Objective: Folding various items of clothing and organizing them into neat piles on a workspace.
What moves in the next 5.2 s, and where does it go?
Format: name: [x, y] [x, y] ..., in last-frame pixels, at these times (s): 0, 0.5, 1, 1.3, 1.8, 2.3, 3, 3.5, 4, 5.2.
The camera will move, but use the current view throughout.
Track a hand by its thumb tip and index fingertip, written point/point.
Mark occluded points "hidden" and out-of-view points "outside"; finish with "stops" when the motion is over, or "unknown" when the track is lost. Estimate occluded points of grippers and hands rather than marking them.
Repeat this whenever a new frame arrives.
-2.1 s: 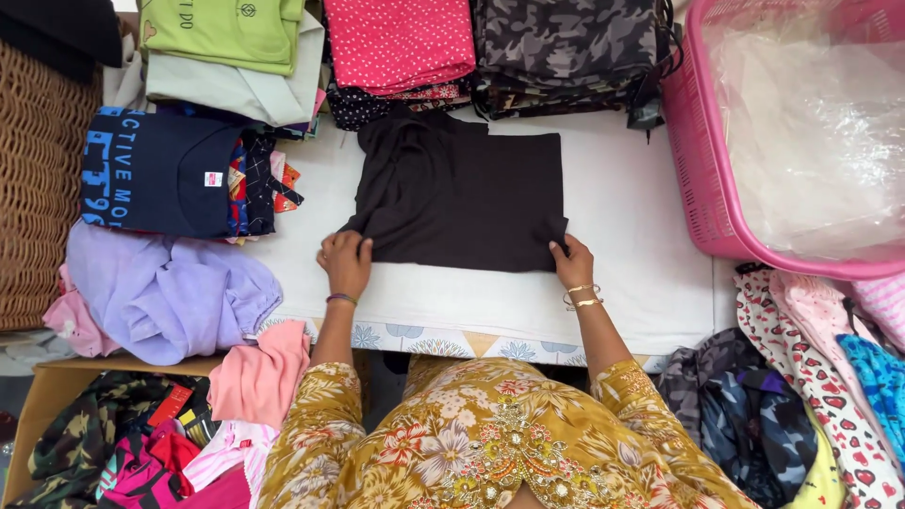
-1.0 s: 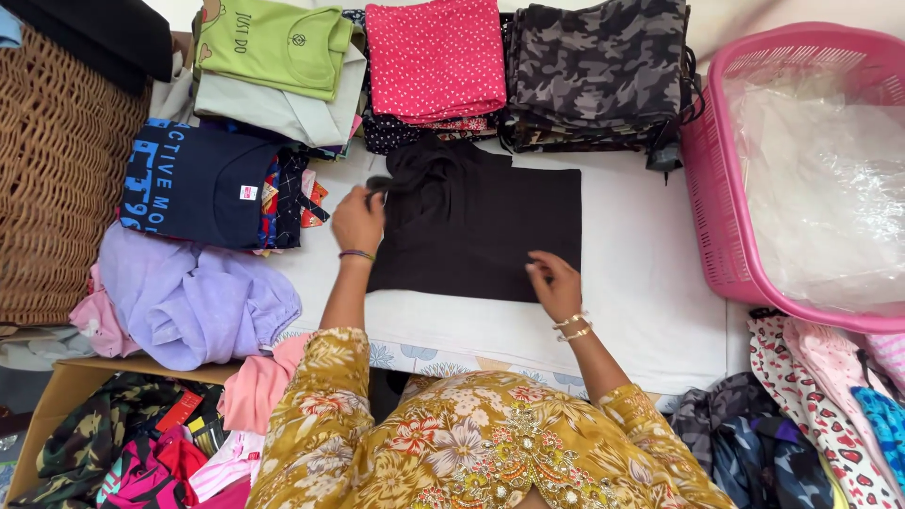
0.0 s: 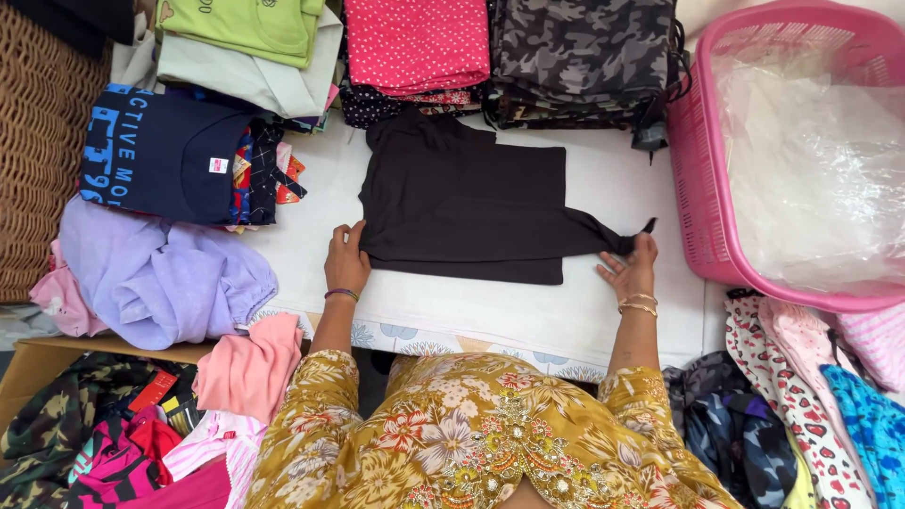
black long-sleeved shirt: [464, 206] [460, 204] [460, 204] [460, 204] [453, 209] [459, 214] [461, 207] [459, 204] [460, 238] [444, 243]
left hand: [359, 253]/[360, 221] [345, 248]/[352, 242] [359, 242]/[357, 225] [414, 232]/[428, 228] [415, 278]/[406, 248] [387, 241]/[377, 221] [359, 123]/[355, 113] [339, 120]/[335, 111] [374, 259]/[377, 262] [352, 185]/[354, 177]
right hand: [637, 236]/[644, 233] [592, 241]/[634, 207] [652, 214]/[655, 222] [523, 230]/[527, 218] [493, 237]/[487, 226] [504, 221]/[512, 216] [547, 161]/[549, 136] [567, 176]/[567, 169] [562, 251]/[557, 239] [530, 225]/[548, 201]

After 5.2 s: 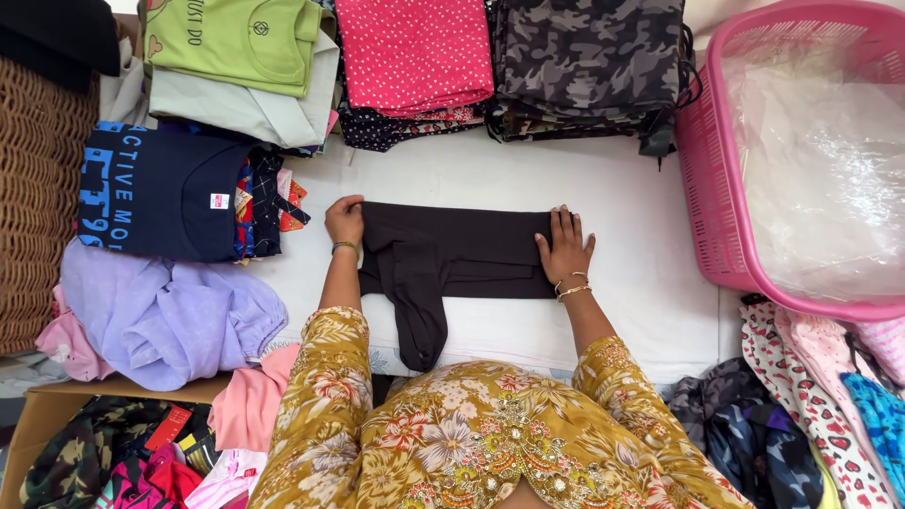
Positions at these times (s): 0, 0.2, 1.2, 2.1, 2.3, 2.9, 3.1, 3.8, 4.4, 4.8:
black long-sleeved shirt: [452, 254] [453, 254] [469, 242] [480, 246] [480, 246] [464, 247] [467, 250] [490, 251] [436, 249] [438, 252]
left hand: [361, 201]/[363, 193] [378, 220]/[363, 205] [385, 220]/[392, 224] [409, 209]/[408, 211] [411, 204]/[407, 205] [403, 235]/[404, 231] [391, 239]/[379, 211] [512, 270]/[506, 235] [405, 240]/[424, 237] [413, 266]/[383, 234]
right hand: [537, 235]/[554, 209] [536, 236]/[555, 210] [626, 257]/[637, 241] [719, 239]/[714, 241] [696, 231]/[695, 231] [520, 233]/[516, 218] [557, 253]/[579, 239] [581, 240]/[586, 225] [455, 280]/[453, 252] [481, 262]/[498, 243]

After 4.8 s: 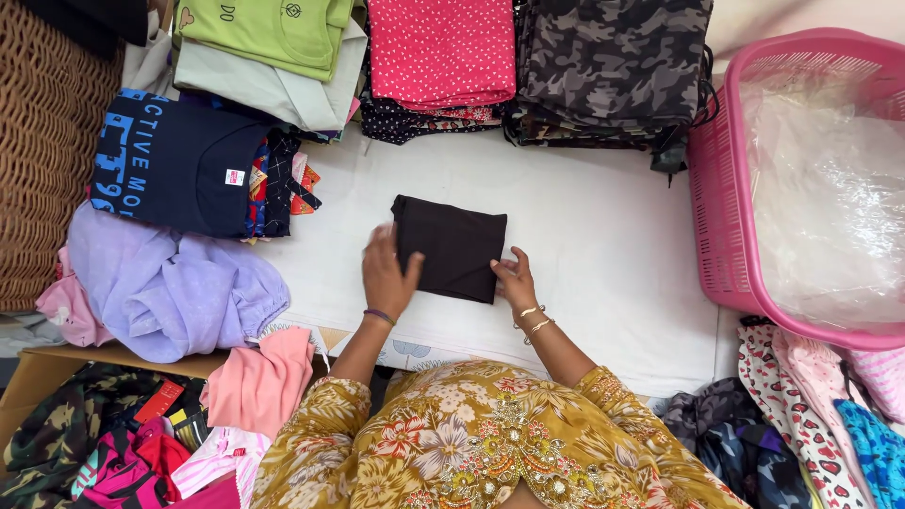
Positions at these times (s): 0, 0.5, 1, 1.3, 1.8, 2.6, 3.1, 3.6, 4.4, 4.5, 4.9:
black long-sleeved shirt: [448, 249] [470, 253] [479, 265] [467, 278] [284, 206] [199, 167] stops
green camouflage pants: [78, 421] [78, 421] [78, 421] [78, 421] [78, 421] [78, 421] [67, 415] [171, 368] [491, 223] [475, 171] [529, 266]
left hand: [423, 260]/[396, 226] [456, 262]/[458, 251] [463, 262]/[463, 254] [452, 290]/[448, 263] [283, 224]/[255, 196] [165, 238]/[112, 238] [106, 423]/[101, 433] unknown
right hand: [490, 262]/[508, 245] [500, 267]/[516, 234] [501, 271]/[507, 255] [495, 281]/[496, 262] [518, 303]/[533, 277] [526, 308]/[535, 284] [525, 302]/[534, 279] [527, 297]/[536, 275] [520, 268]/[523, 217] [539, 272]/[532, 214] [592, 297]/[579, 280]

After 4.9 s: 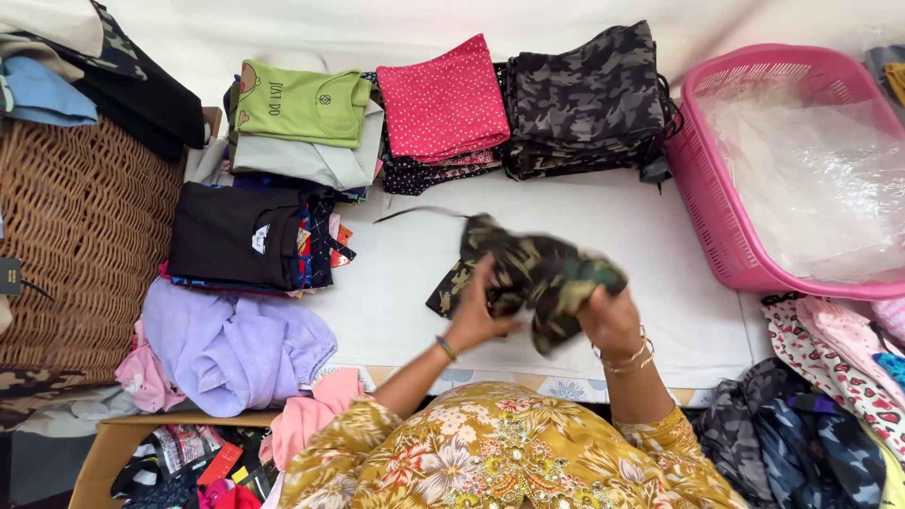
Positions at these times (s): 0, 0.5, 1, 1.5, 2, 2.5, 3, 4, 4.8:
green camouflage pants: [534, 277] [584, 296] [477, 260] [464, 308] [495, 306] [481, 296] [684, 344] [474, 252] [453, 243]
left hand: [526, 327]/[490, 257] [429, 260]/[437, 240] [414, 355]/[415, 334] [402, 280]/[386, 280] [442, 296]/[434, 275] [425, 263]/[423, 255] [569, 385]/[599, 368] [413, 322]/[388, 307] [322, 261]/[321, 261]
right hand: [601, 300]/[586, 285] [736, 221]/[714, 220] [639, 337]/[649, 332] [498, 303]/[499, 287] [481, 296]/[487, 271] [585, 331]/[574, 309] [797, 269]/[787, 244] [520, 333]/[516, 306] [615, 298]/[643, 266]

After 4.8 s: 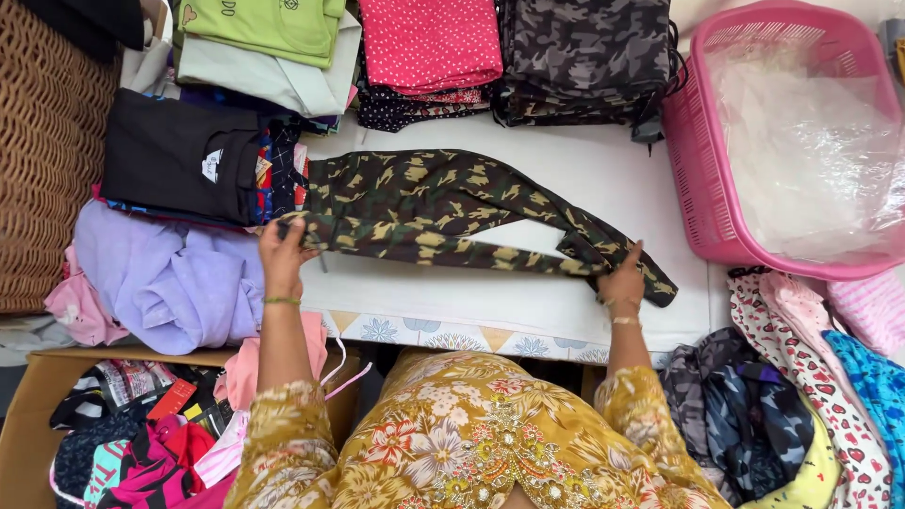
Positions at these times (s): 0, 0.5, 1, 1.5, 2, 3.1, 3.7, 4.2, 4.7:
green camouflage pants: [445, 209] [466, 195] [477, 189] [460, 220] [466, 224] [466, 224] [447, 224] [478, 221] [492, 241]
left hand: [296, 218]/[295, 218] [350, 183]/[339, 174] [301, 203]/[290, 194] [283, 249]/[265, 228] [434, 276]/[426, 244] [372, 233]/[366, 210] [336, 171]/[329, 151] [337, 173]/[321, 136] [285, 247]/[296, 222]
right hand: [604, 274]/[637, 244] [641, 203]/[644, 197] [704, 255]/[706, 248] [685, 308]/[684, 296] [560, 281]/[588, 254] [627, 272]/[650, 255] [611, 172]/[614, 164] [620, 220]/[641, 195] [688, 278]/[688, 260]

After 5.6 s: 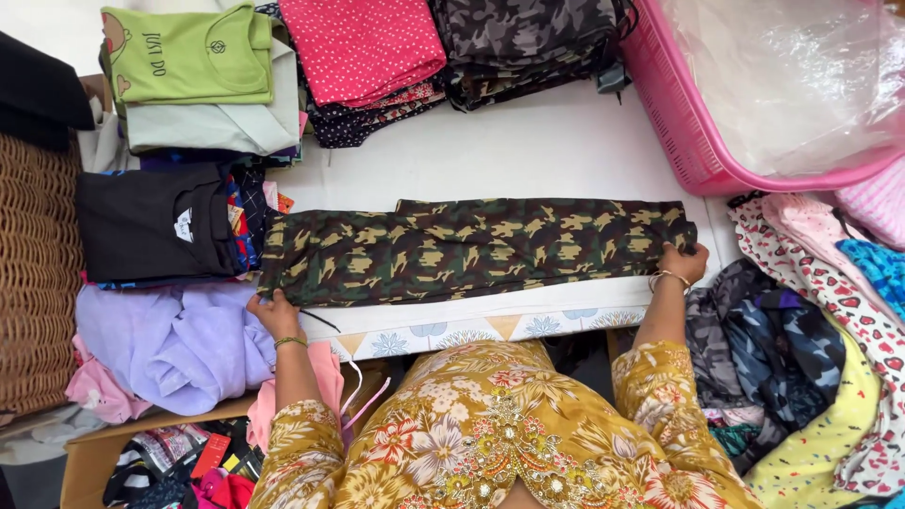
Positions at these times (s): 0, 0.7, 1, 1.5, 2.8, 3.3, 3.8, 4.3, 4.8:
green camouflage pants: [474, 252] [475, 250] [471, 251] [477, 237] [481, 239] [493, 232] [513, 212] [447, 222] [431, 225]
left hand: [279, 286]/[259, 288] [331, 253]/[312, 239] [403, 201]/[397, 202] [429, 210]/[417, 190] [306, 291]/[265, 282] [287, 212]/[276, 203] [301, 243]/[271, 232] [369, 221]/[385, 219] [386, 222]/[382, 212]
right hand: [667, 240]/[694, 243] [673, 253]/[702, 253] [672, 238]/[689, 248] [683, 232]/[694, 231] [686, 255]/[705, 260] [741, 202]/[728, 191] [776, 224]/[757, 202] [576, 212]/[567, 197] [535, 249]/[547, 231]

